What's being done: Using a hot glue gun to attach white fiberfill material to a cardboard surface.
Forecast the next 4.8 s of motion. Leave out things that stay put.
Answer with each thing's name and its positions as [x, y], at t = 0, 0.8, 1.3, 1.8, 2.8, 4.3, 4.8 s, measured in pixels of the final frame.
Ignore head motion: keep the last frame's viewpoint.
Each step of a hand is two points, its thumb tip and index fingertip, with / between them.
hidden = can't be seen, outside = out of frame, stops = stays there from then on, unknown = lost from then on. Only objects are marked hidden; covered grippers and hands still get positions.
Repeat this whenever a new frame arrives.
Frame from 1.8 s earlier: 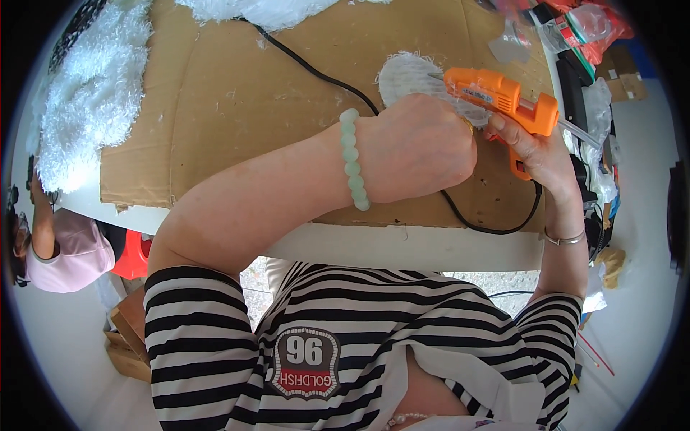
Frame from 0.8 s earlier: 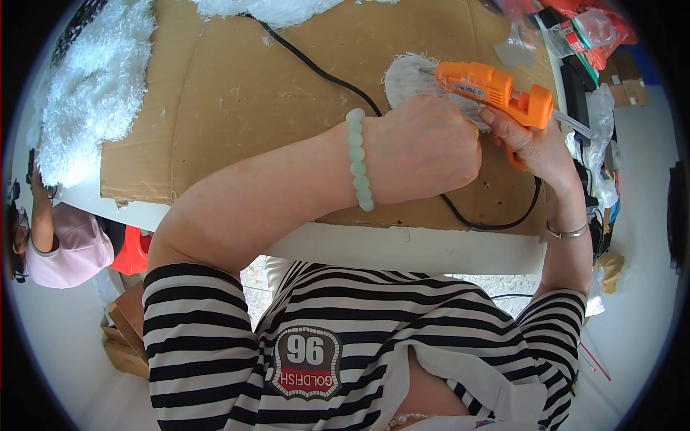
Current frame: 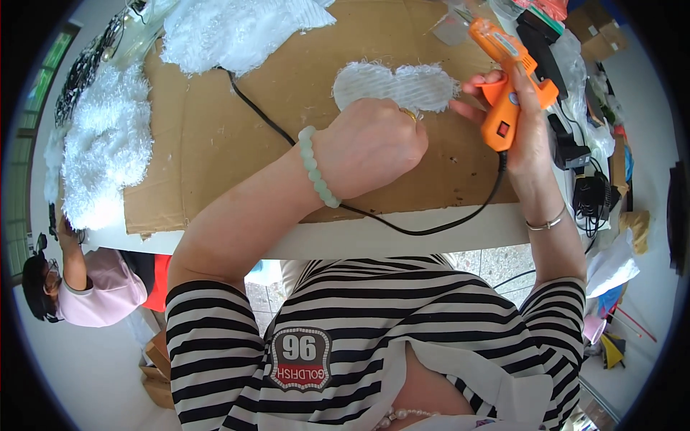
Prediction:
orange hot glue gun: [515, 73] [481, 71] [479, 73] [478, 74] [493, 68] [489, 58] [482, 76]
white fuzzy fabric piece: [394, 88] [377, 98] [387, 101] [389, 101] [420, 94] [388, 95] [388, 95]
left hand: [396, 143]/[403, 131] [367, 49]/[368, 49] [374, 73]/[376, 74] [340, 66]/[356, 48] [418, 111]/[430, 90] [399, 63]/[401, 35] [375, 155]/[365, 137]
right hand: [522, 72]/[494, 82] [481, 61]/[452, 70] [476, 63]/[450, 71] [477, 64]/[451, 73] [487, 56]/[463, 58] [485, 39]/[466, 41] [475, 81]/[449, 77]

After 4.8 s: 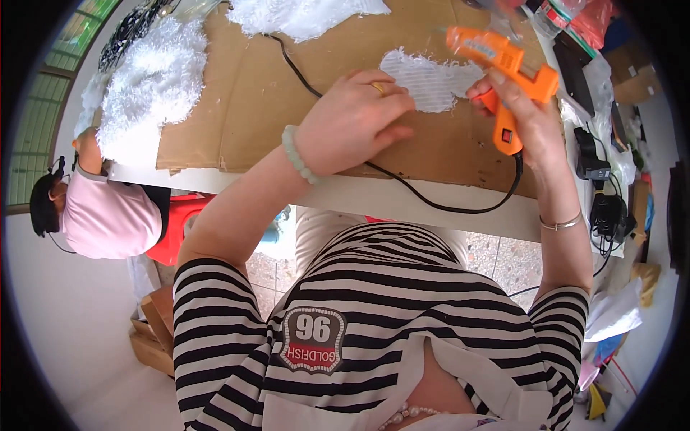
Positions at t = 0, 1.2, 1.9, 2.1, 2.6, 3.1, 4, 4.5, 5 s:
orange hot glue gun: [509, 69] [467, 73] [464, 80] [467, 84] [474, 91] [483, 100] [500, 113] [490, 109] [494, 110]
left hand: [409, 125]/[402, 107] [412, 158]/[424, 127] [411, 158]/[419, 128] [409, 157]/[418, 128] [404, 154]/[408, 127] [402, 144]/[398, 126] [391, 119]/[381, 111] [392, 118]/[382, 110] unknown
right hand: [502, 71]/[482, 69] [452, 87]/[452, 89] [450, 96]/[454, 99] [455, 102]/[457, 101] [461, 111]/[464, 108] [469, 123]/[472, 118] [488, 135]/[490, 131] [475, 133]/[481, 130] [480, 134]/[487, 132]

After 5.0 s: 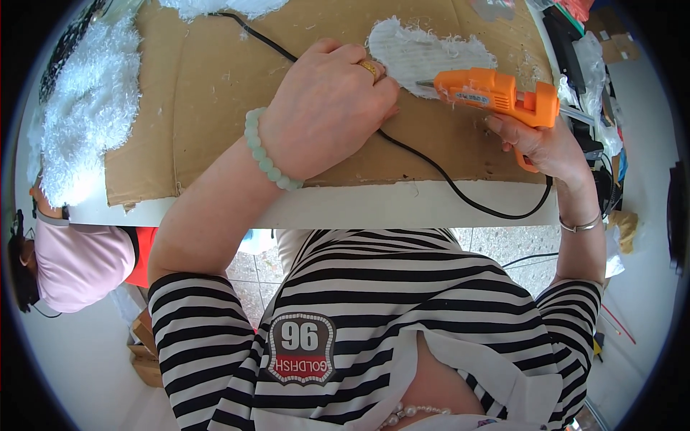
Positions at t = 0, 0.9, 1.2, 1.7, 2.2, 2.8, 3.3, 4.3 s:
orange hot glue gun: [503, 95] [532, 100] [527, 103] [524, 111] [528, 95] [540, 100] [517, 110] [497, 78]
right hand: [490, 123]/[491, 116] [521, 120]/[516, 116] [513, 124]/[511, 119] [508, 137]/[508, 125] [520, 111]/[513, 103] [527, 119]/[523, 113] [501, 137]/[502, 124] [479, 108]/[477, 98]

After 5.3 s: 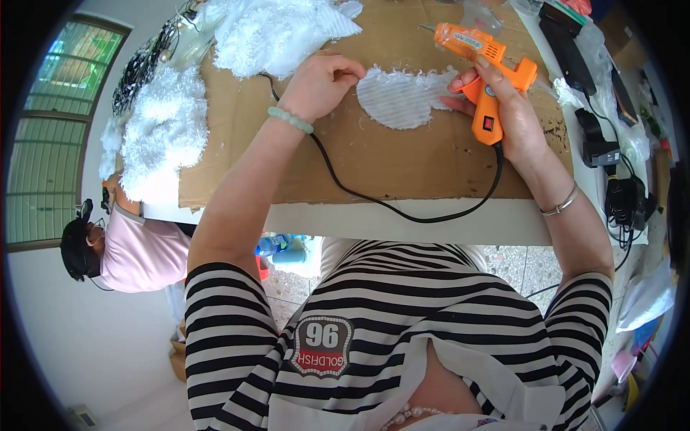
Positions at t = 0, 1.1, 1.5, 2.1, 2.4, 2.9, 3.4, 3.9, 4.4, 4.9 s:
orange hot glue gun: [489, 65] [487, 67] [482, 71] [482, 70] [479, 71] [478, 72] [478, 73] [478, 72] [488, 67] [485, 68]
white fuzzy fabric piece: [403, 97] [411, 96] [409, 99] [409, 99] [411, 99] [415, 97] [419, 93] [418, 85] [430, 85] [421, 83]
left hand: [350, 78]/[357, 74] [377, 92]/[373, 92] [347, 102]/[349, 94] [375, 117]/[376, 110] [382, 84]/[377, 73] [383, 113]/[390, 108] [398, 121]/[403, 111] [387, 87]/[389, 77] [412, 101]/[405, 97] [367, 71]/[366, 63]
right hand: [483, 60]/[466, 78] [481, 63]/[457, 71] [473, 66]/[454, 88] [476, 68]/[455, 85] [471, 71]/[452, 89] [468, 73]/[451, 92] [467, 71]/[445, 90] [465, 71]/[444, 81] [479, 63]/[458, 72] [471, 65]/[451, 61]

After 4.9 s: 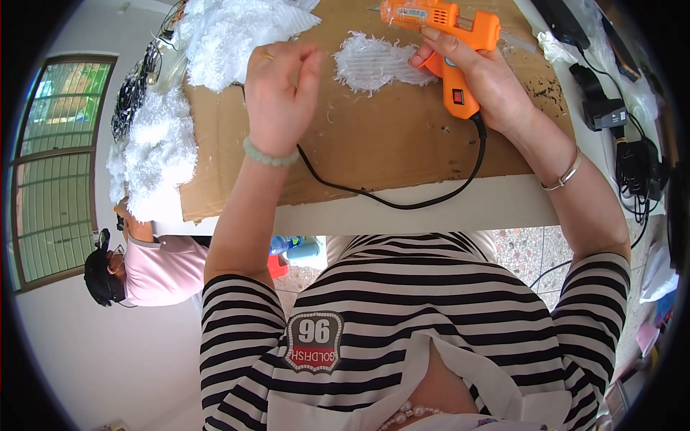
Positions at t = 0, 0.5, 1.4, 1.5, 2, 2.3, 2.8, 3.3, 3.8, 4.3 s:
orange hot glue gun: [451, 32] [447, 32] [449, 31] [448, 33] [471, 18] [513, 9] [521, 83] [508, 69] [509, 73] [512, 83]
white fuzzy fabric piece: [377, 62] [377, 62] [377, 62] [377, 62] [380, 64] [391, 65] [401, 64] stops
left hand: [323, 63]/[320, 55] [320, 71]/[319, 65] [342, 32]/[346, 18] [354, 39]/[361, 29] [337, 28]/[344, 26] [366, 49]/[368, 52] [387, 60]/[379, 59] [394, 67]/[384, 70] [405, 80]/[397, 75] [394, 64]/[395, 60]
right hand: [431, 33]/[413, 33] [434, 31]/[418, 44] [435, 30]/[418, 42] [435, 29]/[418, 40] [462, 15]/[440, 37] [516, 3]/[480, 23] [503, 102]/[505, 96] [490, 81]/[496, 82] [495, 87]/[499, 93] [497, 100]/[502, 103]

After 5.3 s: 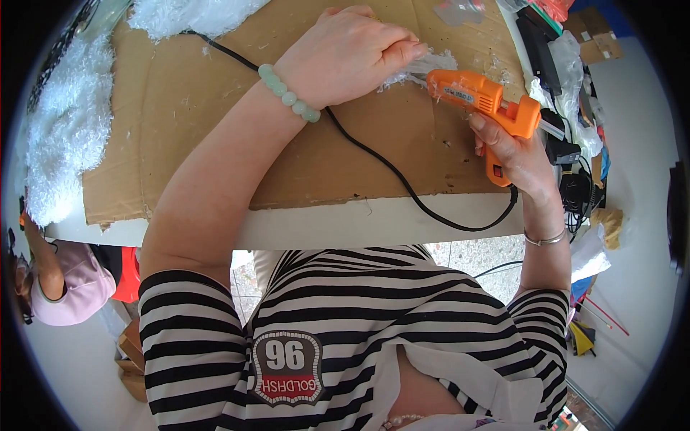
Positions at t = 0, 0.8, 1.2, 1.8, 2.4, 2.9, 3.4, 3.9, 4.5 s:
orange hot glue gun: [489, 101] [546, 91] [537, 75] [534, 82] stops
white fuzzy fabric piece: [418, 67] [437, 70] [434, 67] [427, 63] [417, 54] [422, 62] [434, 64] [411, 53] [408, 56]
left hand: [416, 51]/[409, 48] [407, 89]/[417, 65] [406, 71]/[401, 71] [385, 40]/[395, 24] [399, 60]/[404, 42] [401, 58]/[413, 57] [414, 69]/[402, 63] [404, 49]/[413, 32] [401, 33]/[394, 41]
right hand: [473, 120]/[472, 120] [550, 82]/[528, 89] [540, 67]/[520, 72] [538, 70]/[513, 69] [534, 69]/[509, 71] [543, 71]/[520, 73] [543, 71]/[518, 60] [540, 70]/[517, 76] [540, 70]/[518, 76]

